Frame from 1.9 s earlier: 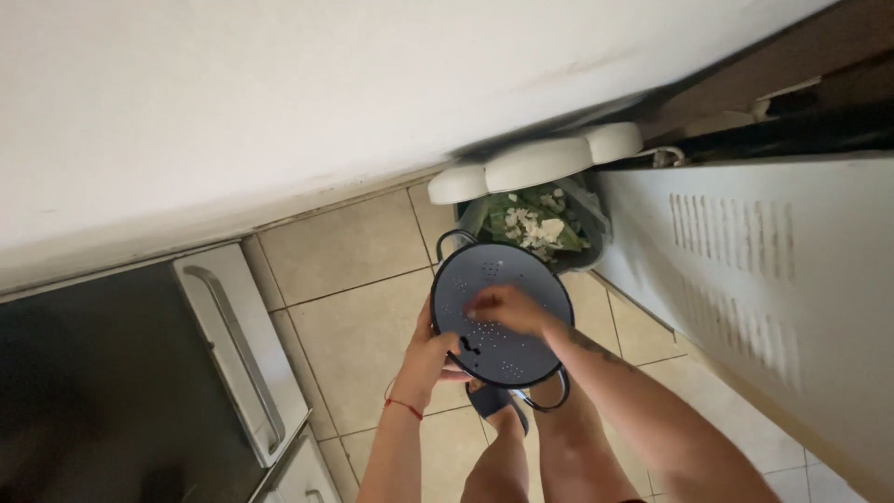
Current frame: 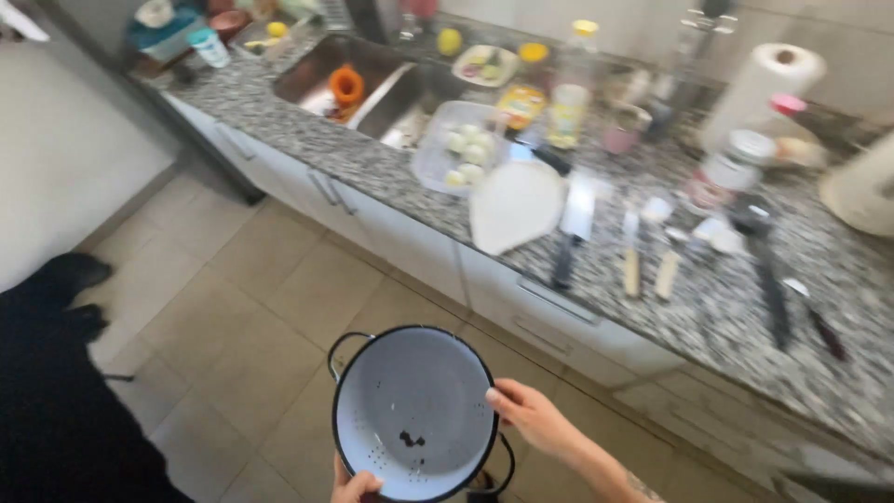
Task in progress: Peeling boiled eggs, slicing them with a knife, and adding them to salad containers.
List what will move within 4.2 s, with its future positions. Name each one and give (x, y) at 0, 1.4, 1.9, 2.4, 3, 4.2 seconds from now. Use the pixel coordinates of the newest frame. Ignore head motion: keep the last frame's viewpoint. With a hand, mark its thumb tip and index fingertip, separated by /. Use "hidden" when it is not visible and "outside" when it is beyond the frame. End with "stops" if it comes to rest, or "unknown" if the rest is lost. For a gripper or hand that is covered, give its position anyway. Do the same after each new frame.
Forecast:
blue enamel colander: (415, 414) (371, 93) (391, 120) (411, 119) (402, 121) (408, 138)
left hand: (376, 482)/(356, 435) (321, 51)/(329, 49) (338, 75)/(348, 80) (379, 97)/(388, 89) (360, 71)/(368, 67) (371, 83)/(380, 88)
right hand: (489, 393)/(480, 393) (412, 61)/(408, 68) (396, 82)/(414, 94) (381, 63)/(406, 52) (388, 97)/(413, 100) (391, 107)/(412, 114)

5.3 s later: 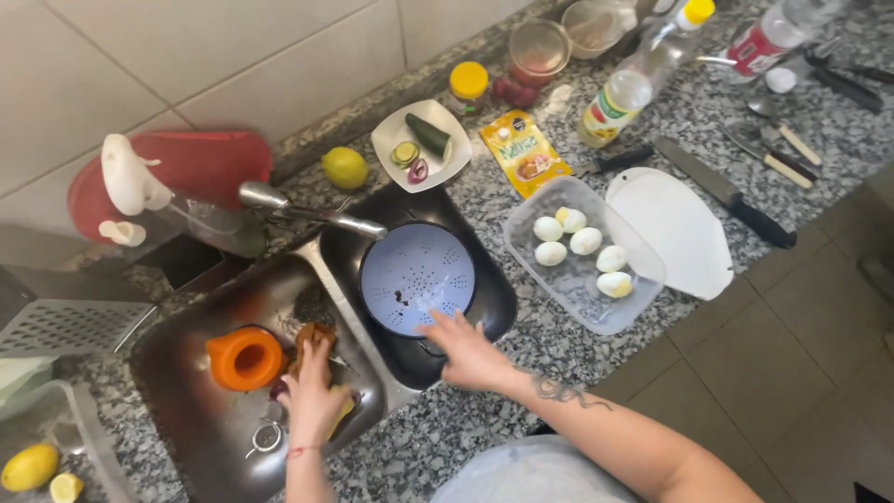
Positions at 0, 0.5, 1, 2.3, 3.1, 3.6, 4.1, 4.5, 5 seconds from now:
small knife with cream handle: (771, 159) (771, 159) (786, 155) (778, 204) (718, 247) (703, 241) (698, 247) (695, 252) (690, 254)
peeled boiled egg: (550, 253) (550, 253) (550, 253) (560, 264) (619, 246) (625, 238) (629, 239) stops
right hand: (452, 366)/(418, 332) (478, 389)/(449, 387) (775, 190)/(771, 170) (799, 223)/(785, 213) (753, 283)/(739, 259) (739, 279)/(727, 259) (729, 282)/(718, 265) (724, 285)/(713, 267) (715, 282)/(701, 266)

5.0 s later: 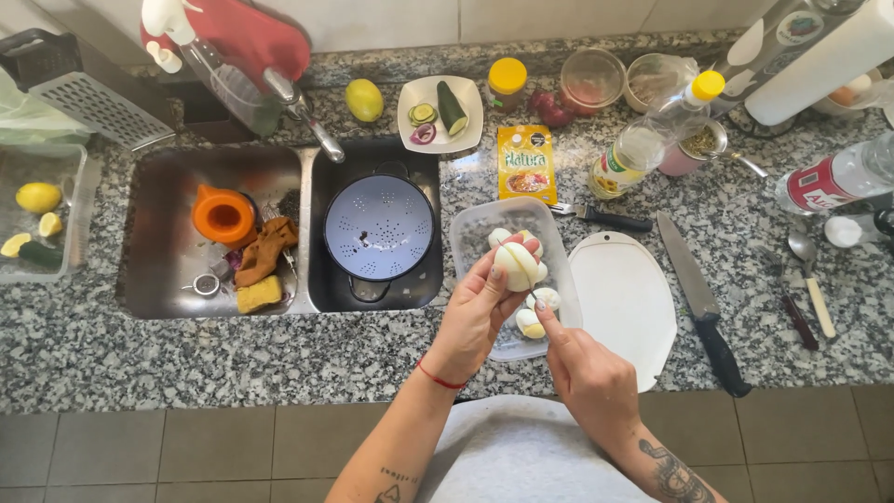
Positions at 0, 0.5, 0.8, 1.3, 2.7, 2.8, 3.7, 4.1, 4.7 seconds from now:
small knife with cream handle: (531, 291) (533, 293) (540, 294) (547, 294) (563, 301) (567, 302) (605, 325) (650, 317) (589, 260)
peeled boiled egg: (515, 265) (517, 269) (522, 270) (525, 266) (527, 265) (528, 265) (511, 255) (483, 273) (496, 296)
left hand: (503, 267)/(522, 239) (495, 259)/(525, 242) (501, 259)/(533, 248) (532, 299)/(540, 249) (532, 298)/(544, 249) (533, 297)/(545, 251) (518, 288)/(529, 240) (491, 304)/(496, 255) (488, 296)/(504, 272)
right hand: (556, 338)/(540, 309) (564, 341)/(547, 307) (568, 345)/(556, 308) (562, 338)/(554, 304) (599, 334)/(583, 305) (603, 336)/(585, 307) (646, 357)/(630, 325) (669, 347)/(663, 320) (550, 298)/(578, 299)

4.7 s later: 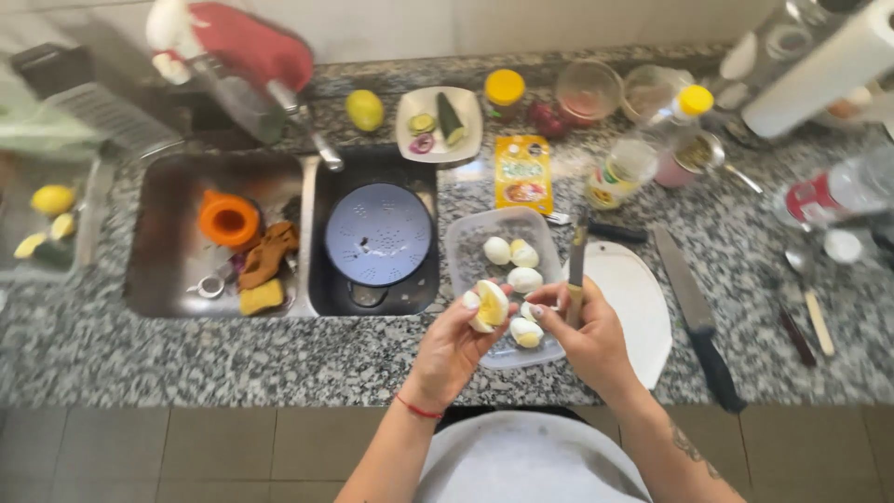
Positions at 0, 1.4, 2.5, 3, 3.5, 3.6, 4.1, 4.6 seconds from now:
small knife with cream handle: (576, 274) outside outside outside outside outside outside outside
peeled boiled egg: (486, 306) outside outside outside outside outside outside outside
left hand: (476, 307)/(493, 283) outside outside outside outside outside outside outside
right hand: (537, 310)/(564, 311) outside outside outside outside outside outside outside

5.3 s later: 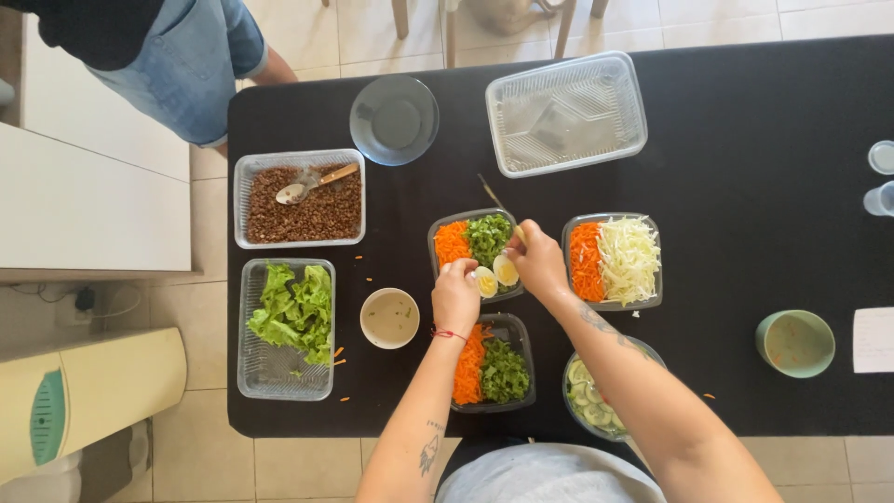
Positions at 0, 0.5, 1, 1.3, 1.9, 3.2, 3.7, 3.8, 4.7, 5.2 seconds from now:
small knife with cream handle: (503, 210) (576, 267) outside outside outside hidden outside outside outside outside
left hand: (470, 277)/(475, 268) (462, 360)/(457, 346) outside outside outside outside outside outside outside outside
right hand: (508, 251)/(514, 248) (549, 324)/(573, 313) outside outside outside outside outside outside outside outside

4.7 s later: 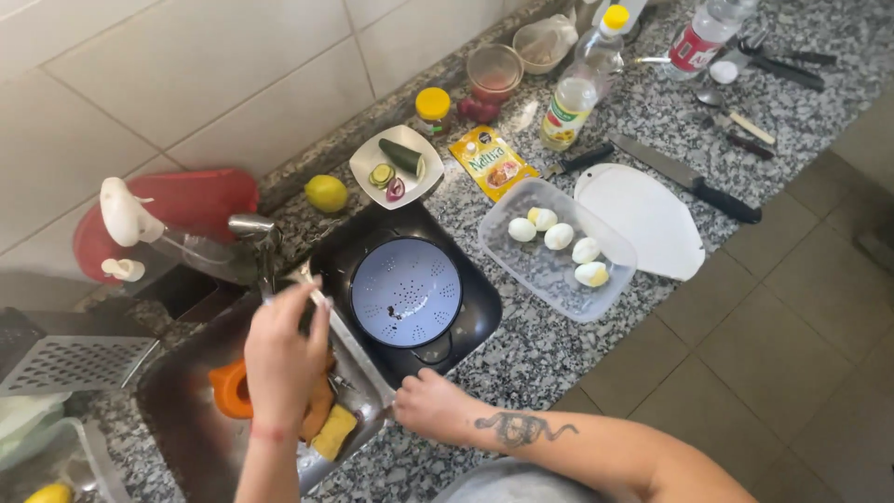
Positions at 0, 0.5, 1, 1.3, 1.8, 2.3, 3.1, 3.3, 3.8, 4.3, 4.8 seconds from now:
small knife with cream handle: (374, 384) (520, 297) (670, 207) (654, 199) (617, 213) (599, 215) (594, 219) (597, 222) (598, 232) (615, 230) (712, 189)
peeled boiled egg: (521, 229) (521, 229) (520, 235) (532, 248) (581, 213) (570, 212) (570, 212) (572, 213) (562, 225) (557, 229) (640, 254)
left hand: (324, 306)/(318, 286) (515, 270)/(529, 244) (526, 255)/(532, 232) (537, 253)/(531, 239) (584, 209)/(578, 188) (572, 209)/(568, 185) (572, 208)/(565, 182) (572, 210)/(567, 186) (556, 211)/(562, 195) (553, 218)/(555, 204) (652, 238)/(651, 226)
right hand: (415, 415)/(399, 413) (592, 352)/(571, 345) (718, 221)/(695, 209) (685, 216)/(664, 201) (662, 250)/(650, 227) (646, 255)/(634, 233) (640, 258)/(625, 238) (638, 257)/(624, 236) (630, 261)/(612, 237) (650, 255)/(635, 235) (697, 237)/(711, 236)

